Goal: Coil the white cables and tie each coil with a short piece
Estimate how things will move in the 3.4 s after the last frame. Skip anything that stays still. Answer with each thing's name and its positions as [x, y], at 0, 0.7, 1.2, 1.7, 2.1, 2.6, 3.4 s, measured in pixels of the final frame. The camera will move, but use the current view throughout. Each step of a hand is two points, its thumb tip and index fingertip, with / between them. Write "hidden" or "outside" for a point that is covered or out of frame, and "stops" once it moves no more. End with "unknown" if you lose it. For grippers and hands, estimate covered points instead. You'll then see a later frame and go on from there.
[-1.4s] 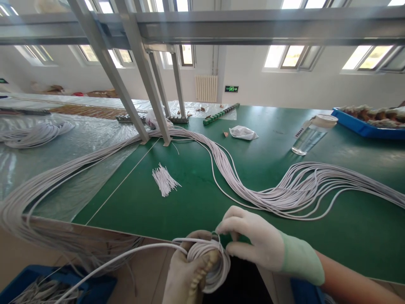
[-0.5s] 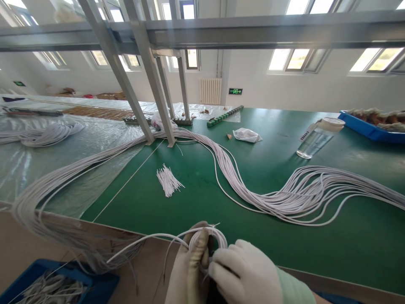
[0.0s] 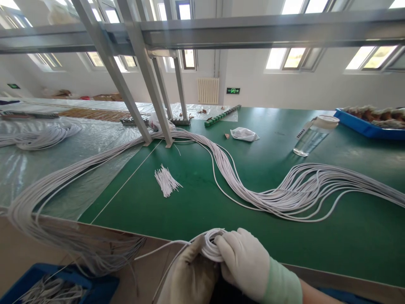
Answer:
coiled white cable: [213, 245] [224, 253] [220, 256] [220, 258] [220, 267] [216, 256] [219, 259]
right hand: [224, 252]/[216, 245] [230, 263]/[219, 251] [227, 250]/[218, 235] [228, 253]/[219, 245] [225, 256]/[221, 258] [225, 250]/[218, 246] [217, 242]/[221, 248]

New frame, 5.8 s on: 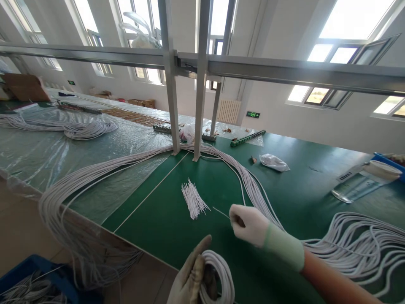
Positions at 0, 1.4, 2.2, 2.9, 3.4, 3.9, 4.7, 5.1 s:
short white tie piece: [222, 213] outside [262, 296] [272, 297] [273, 299] [273, 299] outside outside
right hand: [232, 225]/[230, 225] outside outside outside outside outside outside outside

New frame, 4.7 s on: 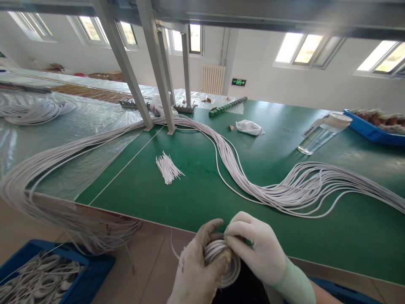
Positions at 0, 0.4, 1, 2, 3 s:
coiled white cable: [222, 263] [222, 271] [227, 277] [223, 284] [218, 250]
short white tie piece: [224, 240] [226, 245] [228, 249] [231, 267] [230, 243]
left hand: [228, 249]/[220, 224] [231, 250]/[222, 238] [232, 252]/[232, 259] [232, 268]/[236, 268] [228, 249]/[224, 249]
right hand: [229, 235]/[227, 243] [229, 243]/[229, 251] [235, 256]/[229, 258] [237, 264]/[241, 271] [241, 219]/[238, 224]

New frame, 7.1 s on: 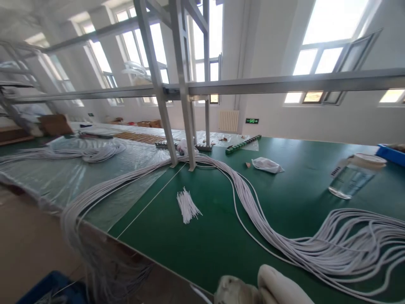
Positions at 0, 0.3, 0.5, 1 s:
short white tie piece: hidden [255, 293] outside outside

